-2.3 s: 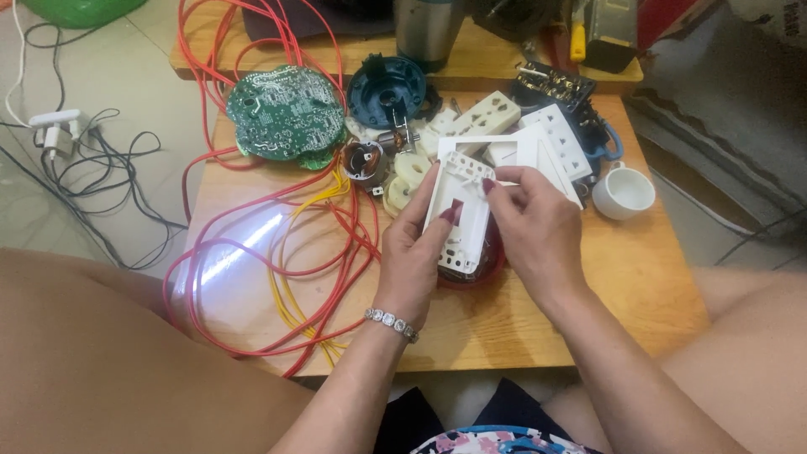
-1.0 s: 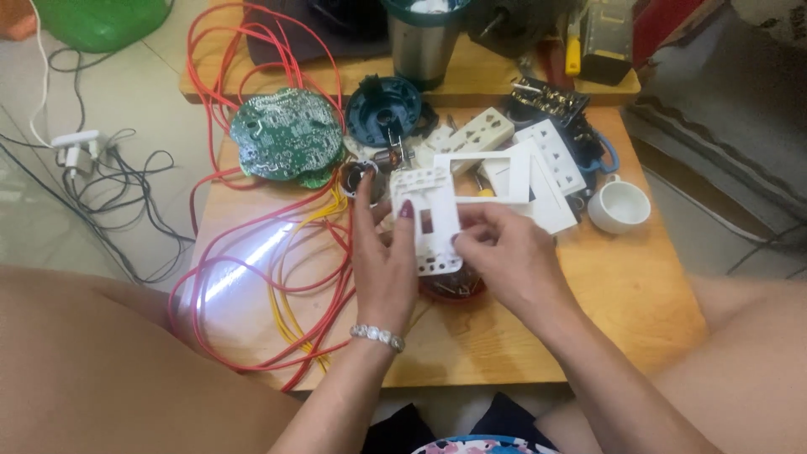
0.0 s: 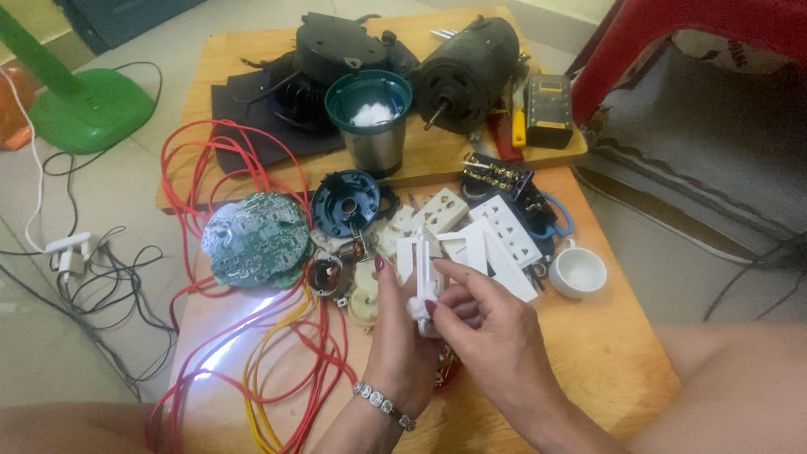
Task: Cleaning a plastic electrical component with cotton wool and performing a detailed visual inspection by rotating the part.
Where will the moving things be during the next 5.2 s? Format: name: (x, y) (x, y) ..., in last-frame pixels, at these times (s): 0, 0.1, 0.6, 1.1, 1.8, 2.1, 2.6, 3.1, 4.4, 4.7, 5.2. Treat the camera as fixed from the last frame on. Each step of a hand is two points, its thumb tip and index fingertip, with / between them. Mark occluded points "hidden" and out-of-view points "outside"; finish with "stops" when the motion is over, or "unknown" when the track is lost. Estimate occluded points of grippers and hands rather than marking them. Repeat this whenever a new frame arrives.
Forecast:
white plastic switch plate with rectangular slot: (425, 280) (430, 280) (434, 286) (427, 286) (438, 302) (432, 294) (435, 301) (435, 299) (427, 289) (425, 287) (428, 296)
small white cotton wool wad: (419, 306) (422, 302) (422, 304) (444, 266) (430, 254) (435, 249) (430, 252) (436, 250) (453, 243) (442, 251) (448, 256)
left hand: (378, 266)/(445, 254) (382, 261)/(454, 259) (398, 257)/(464, 288) (396, 266)/(447, 274) (407, 275)/(448, 273) (402, 271)/(444, 270) (405, 279)/(445, 279) (407, 279)/(446, 286) (396, 270)/(437, 270) (394, 269)/(432, 264) (400, 277)/(440, 284)
right hand: (433, 314)/(433, 267) (440, 310)/(435, 272) (426, 312)/(422, 309) (445, 276)/(446, 270) (444, 263)/(441, 255) (447, 261)/(444, 247) (441, 263)/(437, 253) (450, 261)/(451, 255) (464, 247)/(464, 245) (452, 265)/(454, 256) (457, 265)/(463, 266)

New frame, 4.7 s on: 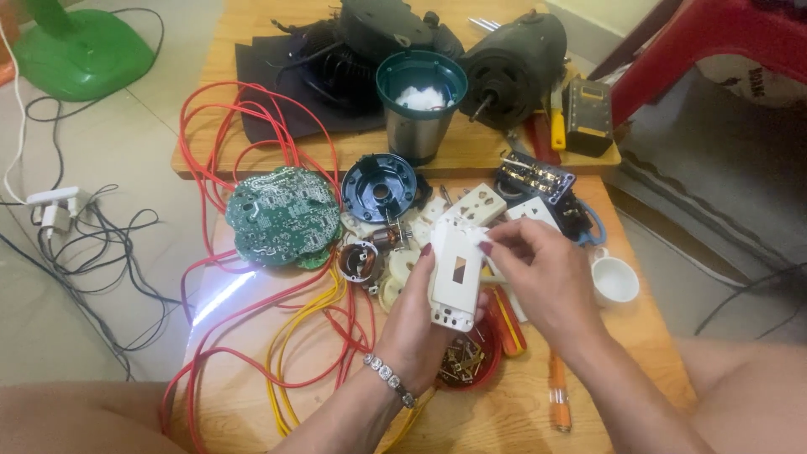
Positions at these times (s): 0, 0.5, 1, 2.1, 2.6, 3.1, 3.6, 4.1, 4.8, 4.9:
white plastic switch plate with rectangular slot: (458, 272) (460, 282) (462, 286) (453, 276) (453, 276) (449, 273) (451, 276) (450, 278) (444, 270) (441, 273)
small white cotton wool wad: (478, 236) (483, 241) (471, 239) (460, 256) (457, 263) (450, 269) (477, 249) (464, 260) (457, 266) (448, 270)
left hand: (428, 252)/(464, 249) (433, 260)/(471, 270) (438, 267)/(476, 280) (424, 255)/(463, 250) (422, 255)/(458, 253) (416, 255)/(454, 252) (419, 257)/(461, 260) (421, 258)/(465, 265) (413, 252)/(456, 254) (410, 256)/(446, 250)
right hand: (489, 251)/(489, 242) (494, 251)/(496, 253) (483, 249)/(483, 251) (468, 266)/(471, 263) (470, 274)/(474, 271) (461, 283)/(455, 271) (492, 263)/(487, 258) (480, 274)/(469, 263) (468, 278)/(466, 273) (464, 284)/(458, 273)

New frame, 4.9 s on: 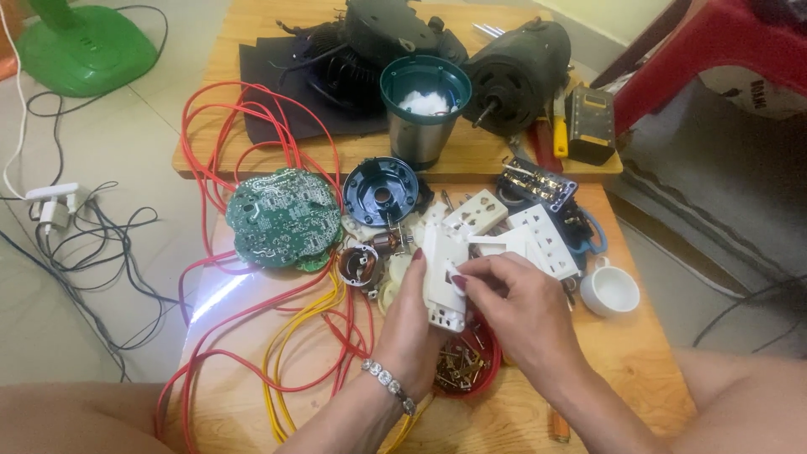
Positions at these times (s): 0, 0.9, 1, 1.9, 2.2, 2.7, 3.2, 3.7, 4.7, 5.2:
white plastic switch plate with rectangular slot: (446, 275) (445, 265) (443, 265) (438, 264) (450, 272) (441, 269) (434, 266) (450, 288) (431, 264) (454, 280)
small white cotton wool wad: (453, 272) (467, 266) (453, 276) (452, 283) (461, 269) (446, 275) (430, 283) (436, 254) (424, 250) (447, 238)
left hand: (416, 257)/(451, 253) (416, 248)/(458, 246) (414, 251)/(455, 255) (410, 252)/(444, 242) (421, 257)/(457, 252) (412, 253)/(452, 247) (405, 253)/(445, 245) (426, 261)/(467, 267) (410, 238)/(449, 238) (433, 247)/(469, 248)
right hand: (469, 287)/(462, 276) (475, 279)/(466, 267) (462, 292)/(458, 281) (466, 297)/(459, 284) (473, 282)/(470, 272) (455, 290)/(453, 279) (444, 295)/(437, 287) (446, 267)/(443, 258) (438, 259)/(430, 255) (461, 246)/(459, 244)

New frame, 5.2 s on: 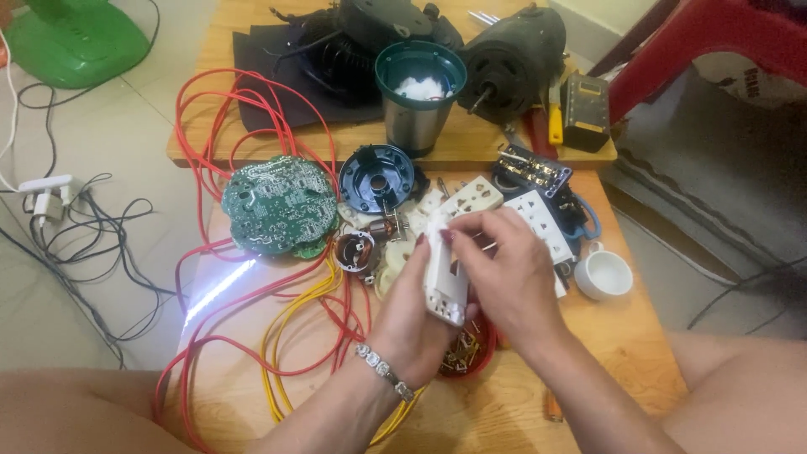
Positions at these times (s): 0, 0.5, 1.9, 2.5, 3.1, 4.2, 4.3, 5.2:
white plastic switch plate with rectangular slot: (446, 270) (458, 273) (435, 248) (423, 242) (418, 244) (469, 287) (468, 292) (442, 261)
small white cotton wool wad: (438, 227) (449, 219) (451, 219) (444, 228) (421, 251) (455, 231) (449, 236) (442, 220)
left hand: (424, 237)/(460, 237) (432, 246)/(468, 247) (402, 232)/(437, 220) (405, 217)/(436, 213) (387, 221)/(432, 218) (459, 283)/(462, 261) (459, 289)/(462, 269) (431, 256)/(423, 232)
right hand: (452, 235)/(450, 233) (460, 227)/(459, 224) (463, 230)/(462, 227) (461, 238)/(453, 230) (438, 258)/(431, 253) (469, 246)/(462, 224) (465, 249)/(457, 240) (453, 229)/(447, 219)

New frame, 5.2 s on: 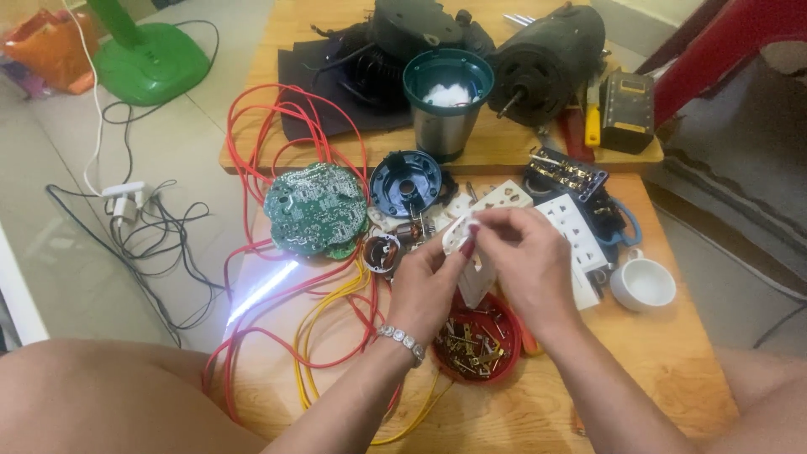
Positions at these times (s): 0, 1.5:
white plastic switch plate with rectangular slot: (469, 261) (457, 274)
small white cotton wool wad: (469, 221) (452, 227)
left hand: (458, 255)/(451, 233) (446, 277)/(433, 241)
right hand: (479, 230)/(474, 219) (459, 239)/(457, 218)

